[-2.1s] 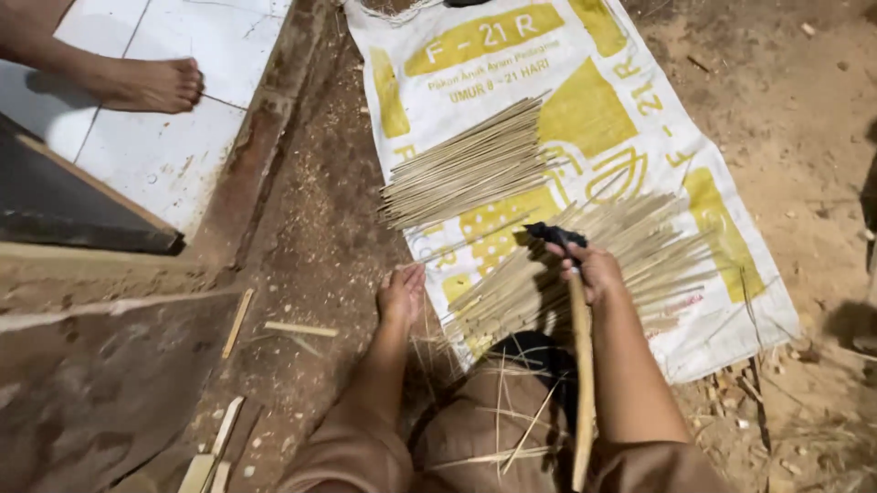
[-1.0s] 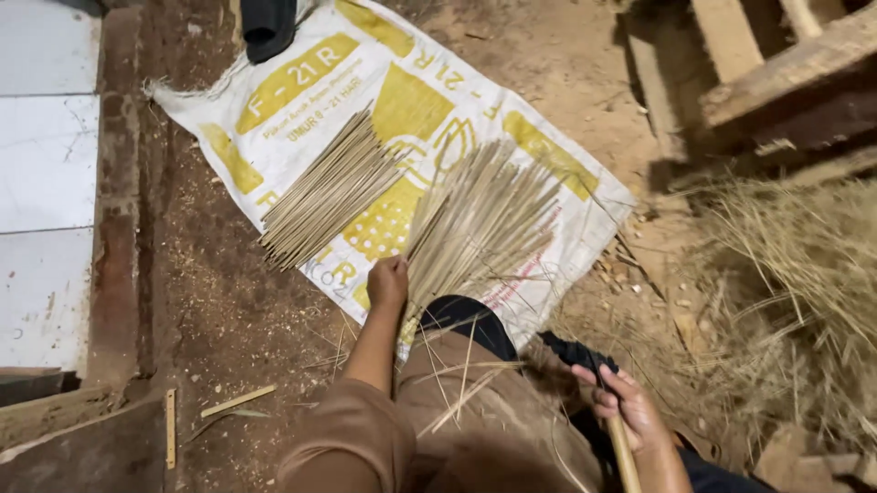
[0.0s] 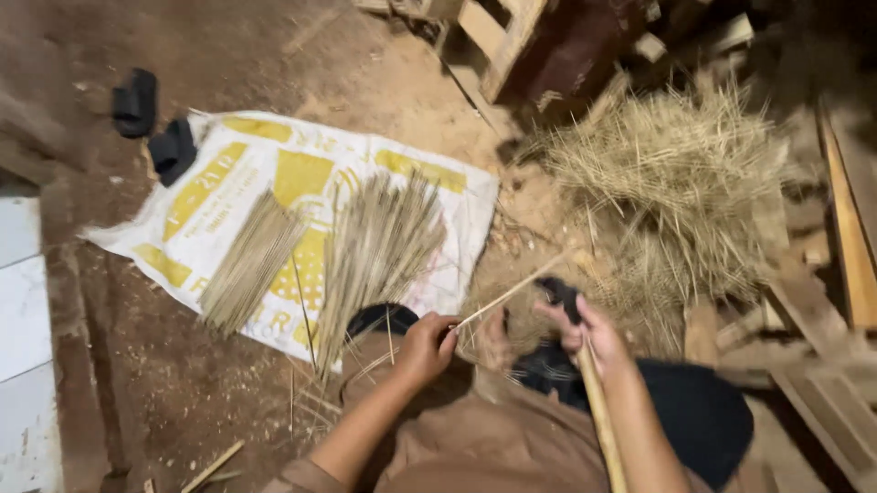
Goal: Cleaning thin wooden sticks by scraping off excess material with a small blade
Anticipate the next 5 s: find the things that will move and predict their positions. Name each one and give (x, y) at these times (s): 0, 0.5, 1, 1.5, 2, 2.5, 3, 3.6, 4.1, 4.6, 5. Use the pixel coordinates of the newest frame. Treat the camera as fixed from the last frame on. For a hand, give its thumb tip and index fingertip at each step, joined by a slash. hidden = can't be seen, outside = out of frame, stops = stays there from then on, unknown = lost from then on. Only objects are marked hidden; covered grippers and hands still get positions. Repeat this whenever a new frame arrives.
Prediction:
black-wrapped knife with long wooden handle: (592, 386) (555, 417) (615, 396) (662, 385) (659, 388) (641, 399) (624, 412) (631, 415) (579, 425) (628, 399) (613, 413)
thin wooden stick: (510, 292) (543, 310) (524, 317) (536, 325) (545, 331) (545, 332) (541, 340) (538, 340) (530, 333) (526, 333) (522, 335)
left hand: (461, 331)/(462, 323) (481, 355)/(481, 350) (471, 360)/(473, 358) (478, 366)/(479, 366) (483, 373)/(488, 374) (481, 374)/(487, 382) (479, 374)/(488, 374) (475, 376)/(469, 376) (478, 364)/(474, 363) (475, 364)/(472, 364) (478, 378)/(463, 350)
right hand: (575, 293)/(557, 294) (507, 335)/(508, 334) (584, 297)/(592, 299) (654, 286)/(656, 285) (633, 282)/(643, 288) (612, 298)/(603, 298) (594, 317)/(605, 321) (604, 310)/(618, 317) (553, 338)/(557, 340) (620, 310)/(629, 315) (588, 322)/(587, 320)

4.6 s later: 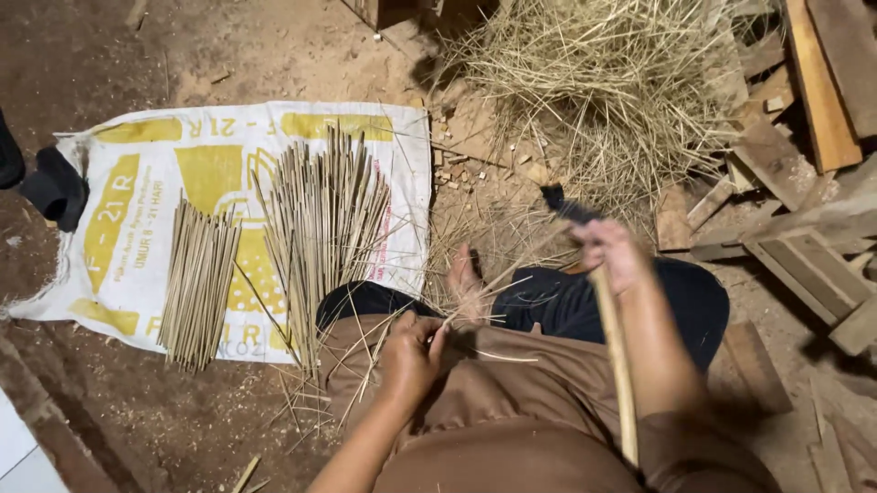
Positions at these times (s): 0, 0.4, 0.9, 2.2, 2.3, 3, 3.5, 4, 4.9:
black-wrapped knife with long wooden handle: (610, 315) (597, 333) (580, 336) (580, 329) (588, 322) (572, 328) (553, 333) (588, 342) (547, 355)
thin wooden stick: (491, 283) (487, 288) (478, 288) (494, 290) (485, 295) (401, 307) (388, 295) (453, 300) (488, 286)
left hand: (446, 332)/(444, 331) (453, 346)/(430, 323) (421, 335)/(419, 328) (463, 333)/(467, 336) (457, 337)/(461, 342) (341, 294)/(367, 281) (370, 304)/(381, 299) (365, 319)/(360, 294) (456, 333)/(455, 330)
right hand: (584, 226)/(595, 229) (554, 249)/(554, 246) (527, 262)/(544, 259) (537, 252)/(542, 250) (547, 244)/(555, 248) (535, 270)/(535, 268) (520, 260)/(503, 271) (548, 261)/(548, 256) (486, 286)/(497, 285)

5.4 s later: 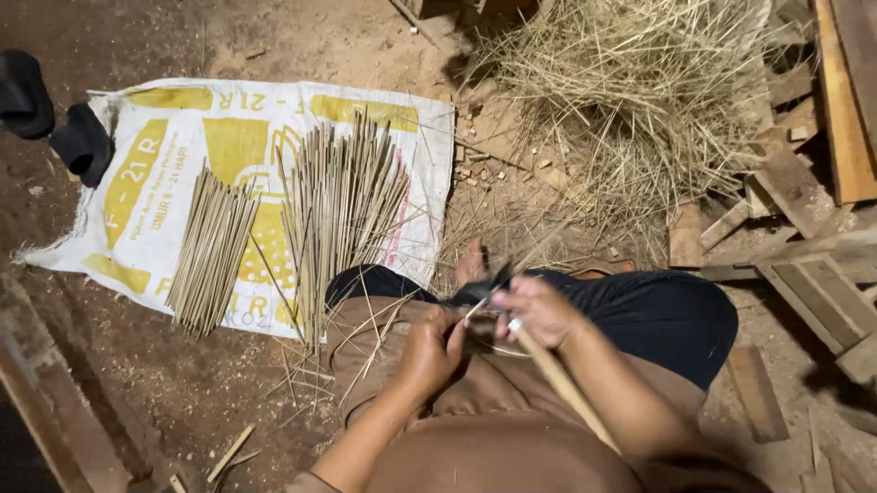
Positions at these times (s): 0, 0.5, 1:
right hand: (491, 295)/(503, 296) (488, 302)/(500, 300) (486, 309)/(488, 308)

